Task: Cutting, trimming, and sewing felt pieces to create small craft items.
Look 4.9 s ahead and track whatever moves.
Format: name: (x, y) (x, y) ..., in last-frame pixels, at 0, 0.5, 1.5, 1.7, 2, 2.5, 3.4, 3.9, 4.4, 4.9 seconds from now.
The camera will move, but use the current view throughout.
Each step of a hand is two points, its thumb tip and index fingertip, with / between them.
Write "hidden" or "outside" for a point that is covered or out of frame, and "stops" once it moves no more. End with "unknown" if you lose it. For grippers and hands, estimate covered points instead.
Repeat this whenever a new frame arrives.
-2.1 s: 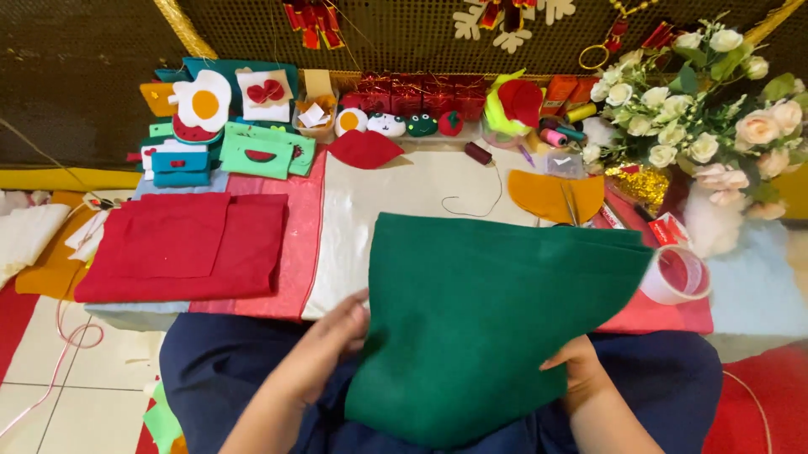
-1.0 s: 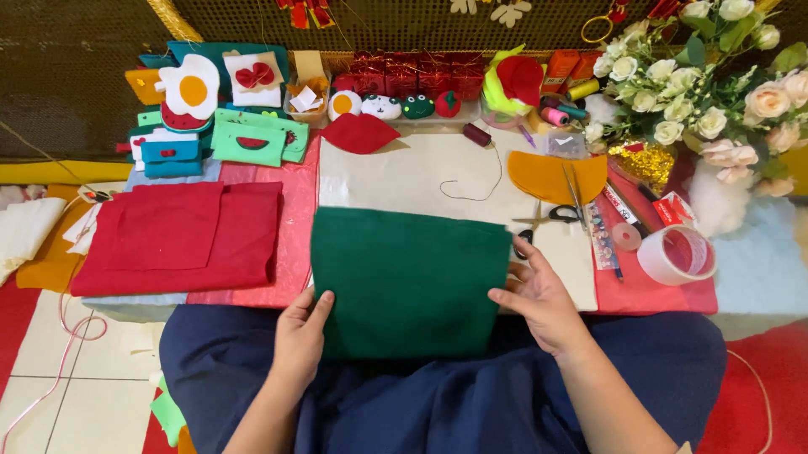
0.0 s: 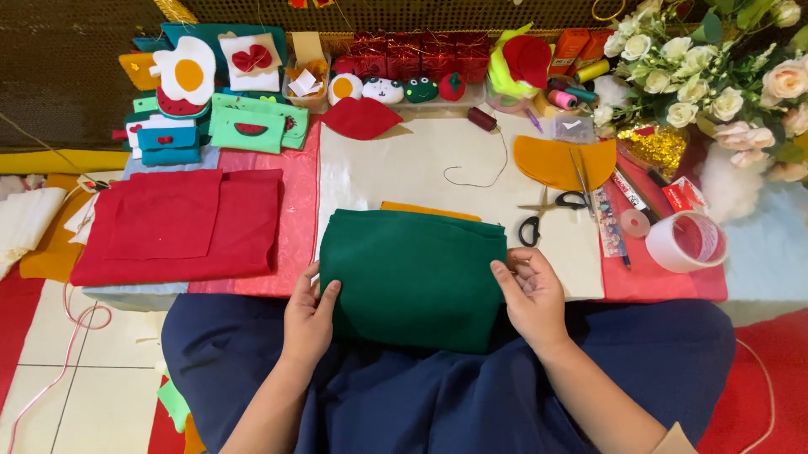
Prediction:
dark green felt sheet: (412, 281) (413, 282) (413, 281) (410, 287) (420, 305) (450, 343) (403, 278) (375, 271) (375, 258) (377, 269)
left hand: (334, 284)/(325, 259) (334, 283)/(327, 260) (334, 283)/(328, 261) (347, 289)/(325, 259) (354, 298)/(351, 301) (434, 401)/(450, 385) (190, 311)/(114, 222) (260, 311)/(250, 265) (342, 315)/(326, 272) (365, 285)/(353, 273)
right hand: (495, 265)/(501, 259) (499, 262)/(504, 267) (496, 262)/(503, 265) (485, 272)/(503, 255) (500, 292)/(502, 303) (489, 395)/(461, 259) (641, 287)/(661, 240) (533, 274)/(502, 235) (513, 255)/(517, 252) (419, 338)/(418, 318)

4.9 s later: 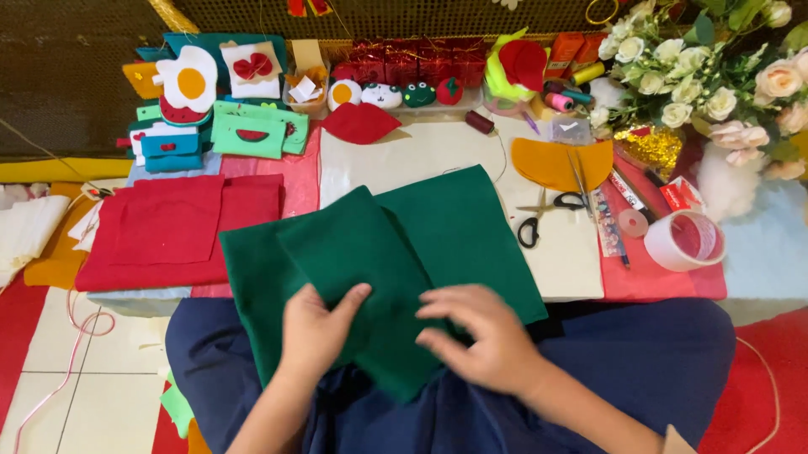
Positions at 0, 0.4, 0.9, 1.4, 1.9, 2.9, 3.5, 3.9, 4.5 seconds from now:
dark green felt sheet: (379, 271) (380, 270) (379, 270) (379, 266) (392, 262) (381, 271) stops
black-handled scissors: (543, 209) (543, 209) (543, 209) (539, 231) (569, 286) (541, 360) (530, 352) (515, 351) (509, 342)
left hand: (367, 287)/(355, 275) (374, 262)/(364, 259) (315, 279)/(325, 244) (278, 303)/(274, 261) (372, 263)/(366, 192) (472, 320)/(464, 312) (477, 311)/(472, 322) (477, 308)/(474, 318) (472, 306)/(461, 325)
right hand: (421, 338)/(420, 319) (433, 372)/(441, 275) (535, 240)/(570, 213) (539, 254)/(564, 243) (559, 314)/(549, 287) (534, 375)/(539, 400) (518, 360)/(532, 393) (501, 363)/(532, 393) (502, 356)/(528, 383)

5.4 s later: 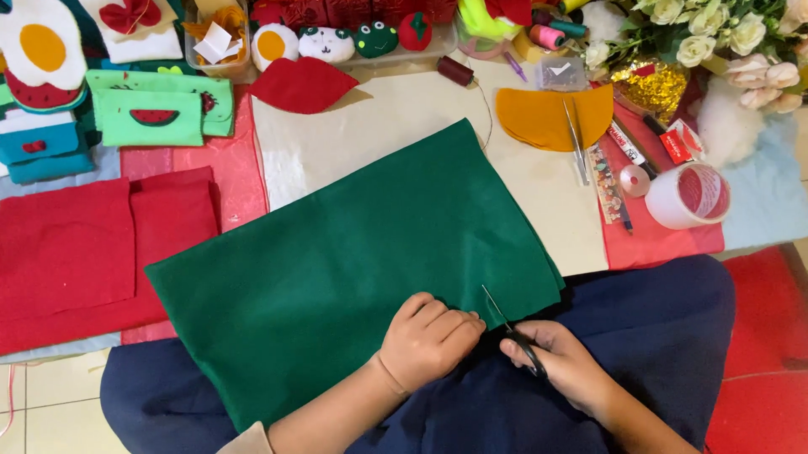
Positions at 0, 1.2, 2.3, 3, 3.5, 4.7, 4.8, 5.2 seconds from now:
dark green felt sheet: (356, 272) (349, 274) (343, 278) (346, 279) (360, 276) (355, 325) (354, 310) (350, 264)
black-handled scissors: (509, 328) (502, 321) (487, 302) (479, 289) (481, 300) (529, 208) stops
orange felt semicircle with stitched edge: hidden hidden hidden hidden hidden (419, 225) (474, 201) (670, 151)
left hand: (478, 313)/(475, 327) (476, 316)/(473, 332) (477, 324)/(472, 338) (477, 324)/(478, 339) (394, 217)/(352, 164) (356, 284)/(351, 276) (328, 254)/(329, 232) (368, 208)/(363, 192)
right hand: (501, 343)/(525, 364) (493, 332)/(518, 362) (480, 308)/(507, 341) (471, 294)/(509, 320) (478, 311)/(508, 329) (478, 225)/(483, 213) (535, 194)/(551, 177) (681, 188)/(676, 134)

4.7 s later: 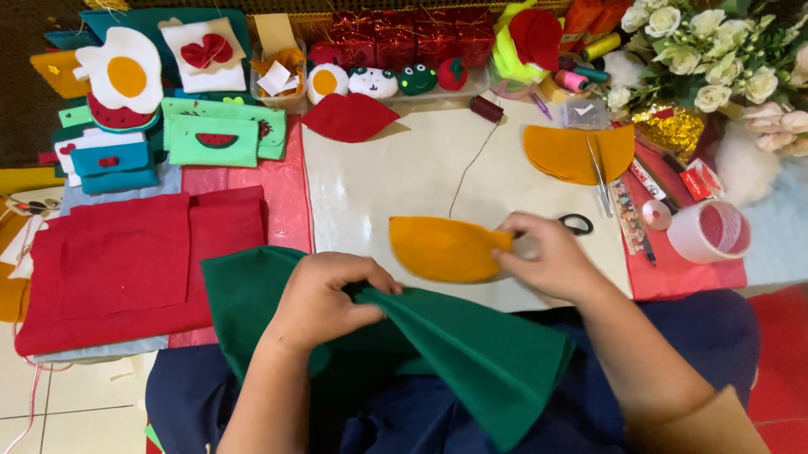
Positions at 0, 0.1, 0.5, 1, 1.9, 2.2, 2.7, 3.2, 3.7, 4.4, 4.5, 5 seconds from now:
dark green felt sheet: (398, 334) (395, 321) (391, 279) (391, 289) (391, 279) (391, 279) (391, 279) (391, 279) (391, 279) (391, 279) (391, 279) (383, 284)
black-handled scissors: (564, 227) (564, 227) (564, 227) (564, 227) (564, 227) (564, 227) (564, 227) (564, 227) (564, 227) (575, 242) (600, 242) (526, 316)
orange felt semicircle with stitched edge: (447, 248) (500, 228) (690, 188) (517, 266) (499, 279) (506, 274) (507, 268) (506, 267) (631, 236) (593, 139) stops
left hand: (392, 299)/(389, 291) (366, 270)/(369, 250) (403, 229)/(399, 215) (438, 262)/(426, 209) (439, 261)/(427, 211) (439, 262)/(427, 211) (440, 261)/(428, 211) (441, 264)/(429, 213) (451, 279)/(456, 234) (462, 355)/(461, 326) (458, 345)/(462, 335) (481, 342)/(467, 329)
right hand: (504, 251)/(509, 239) (560, 223)/(576, 208) (702, 222)/(696, 173) (546, 303)/(548, 289) (526, 323)/(523, 331) (536, 313)/(535, 328) (537, 310)/(530, 314) (536, 308)/(527, 314) (676, 264)/(682, 272) (576, 263)/(591, 241) (596, 268)/(614, 249) (519, 319)/(528, 365)

